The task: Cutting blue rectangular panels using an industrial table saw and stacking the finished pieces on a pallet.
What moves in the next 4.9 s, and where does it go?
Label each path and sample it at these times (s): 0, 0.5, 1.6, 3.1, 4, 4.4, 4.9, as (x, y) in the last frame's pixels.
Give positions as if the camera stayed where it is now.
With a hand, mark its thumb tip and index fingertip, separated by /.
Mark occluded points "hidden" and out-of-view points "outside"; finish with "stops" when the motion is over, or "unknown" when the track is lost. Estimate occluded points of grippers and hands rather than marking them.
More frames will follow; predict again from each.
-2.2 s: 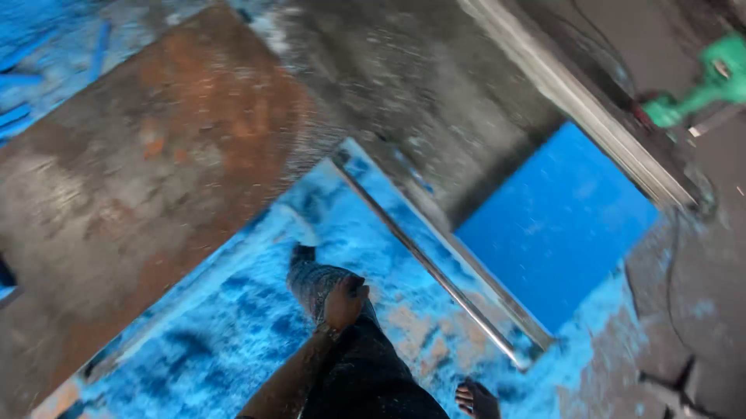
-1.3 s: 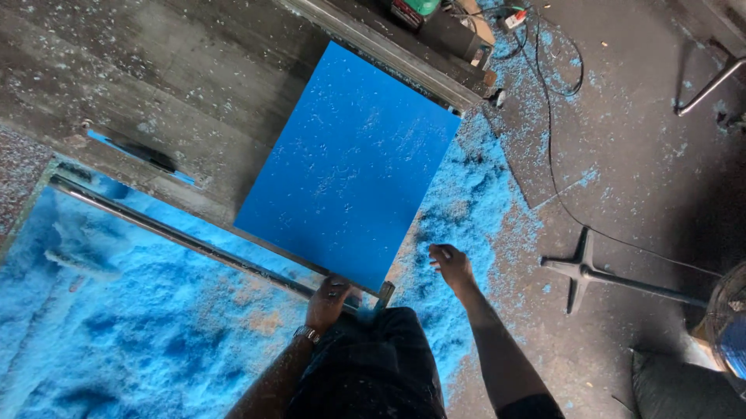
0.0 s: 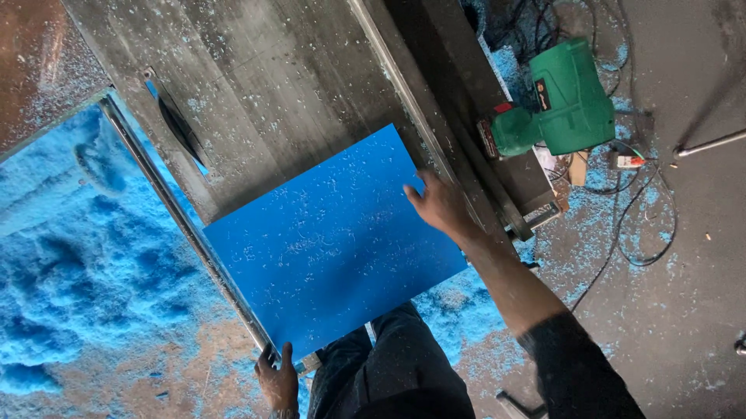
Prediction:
blue rectangular panel: (332, 242) (325, 241) (327, 235) (350, 232) (348, 224) (334, 236) (332, 232)
left hand: (288, 343)/(271, 350) (290, 371)/(291, 374) (267, 362)/(260, 349) (265, 302)/(246, 310) (272, 310)/(239, 307) (349, 323)/(316, 281) (358, 315)/(324, 279)
right hand: (406, 189)/(423, 178) (369, 84)/(379, 98) (437, 254)/(449, 252) (425, 273)/(421, 287) (410, 277)/(431, 281) (374, 315)/(359, 270) (377, 308)/(358, 269)

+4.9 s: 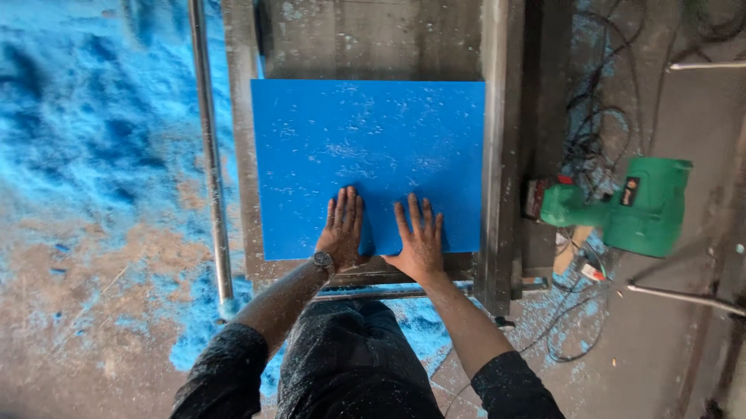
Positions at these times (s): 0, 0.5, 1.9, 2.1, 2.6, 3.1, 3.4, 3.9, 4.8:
left hand: (365, 252)/(360, 197) (354, 239)/(357, 198) (363, 246)/(360, 198) (362, 245)/(360, 199) (356, 238)/(360, 198) (359, 241)/(361, 197) (371, 253)/(363, 196) stops

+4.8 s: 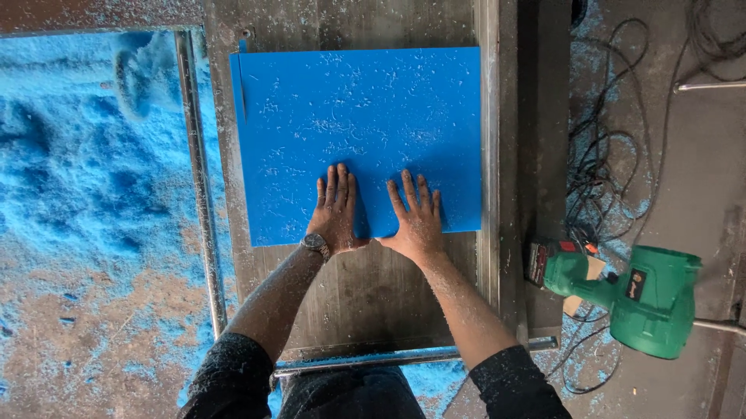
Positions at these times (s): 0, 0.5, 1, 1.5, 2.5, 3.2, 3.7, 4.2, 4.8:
blue rectangular panel: (359, 145) (367, 140) (372, 139) (369, 126) (369, 92) outside stops
left hand: (364, 242)/(351, 175) (365, 241)/(351, 176) (366, 242)/(351, 177) (361, 229)/(347, 161) (368, 189)/(349, 117) (387, 291)/(383, 278) (203, 405)/(208, 397) (95, 401)/(108, 387) outside
right hand: (383, 238)/(389, 182) (381, 240)/(389, 184) (379, 238)/(389, 185) (377, 222)/(385, 169) (384, 269)/(401, 242) (370, 246)/(393, 213) (350, 310)/(380, 289) (307, 356)/(322, 344) (264, 330)/(294, 335)

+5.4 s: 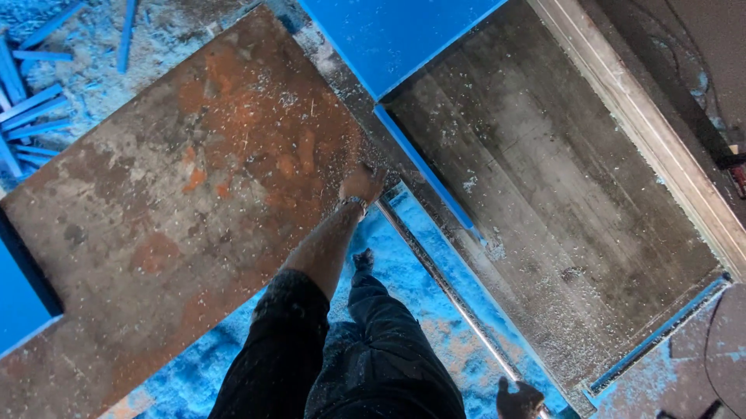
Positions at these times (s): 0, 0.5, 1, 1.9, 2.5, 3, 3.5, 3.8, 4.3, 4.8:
blue rectangular panel: (396, 33) (396, 33) (396, 33) (396, 33) (382, 7) (218, 170) (13, 286) outside outside outside
thin blue strip: (424, 168) (423, 183) (91, 131) (101, 110) stops
left hand: (385, 169)/(368, 174) (397, 138)/(378, 150) (79, 163)/(103, 167) (316, 1)/(304, 20) (306, 30)/(294, 38) (115, 199)/(119, 215) outside outside outside outside
right hand: (502, 378)/(517, 387) (482, 358)/(490, 365) (385, 313)/(394, 316) (296, 143)/(313, 172) (311, 158)/(314, 170) (345, 209)/(321, 222) (209, 280)/(220, 292) (185, 311)/(201, 318) (164, 365)/(177, 369) (95, 332)/(133, 322)

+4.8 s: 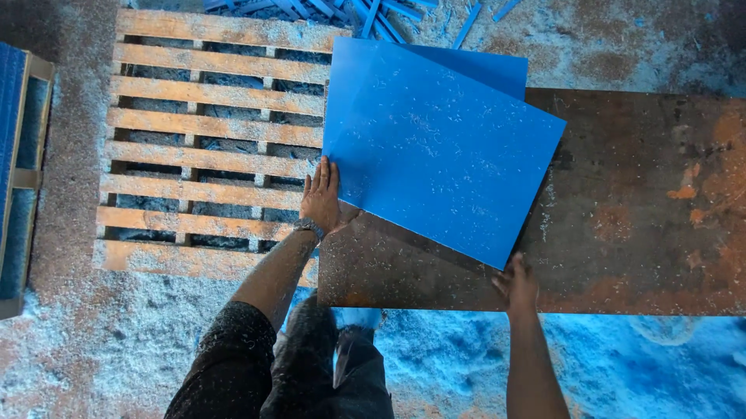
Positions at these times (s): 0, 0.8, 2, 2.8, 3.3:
blue rectangular panel: (441, 151) (437, 142) (411, 145) (387, 154) (398, 149)
left hand: (344, 203)/(337, 159) (343, 205)/(328, 160) (308, 126)/(303, 154) (293, 121)/(288, 149) (284, 112)/(277, 152)
right hand: (516, 256)/(515, 262) (503, 193)/(509, 199) (479, 160)/(479, 174) (468, 187)/(466, 205) (496, 170)/(490, 191)

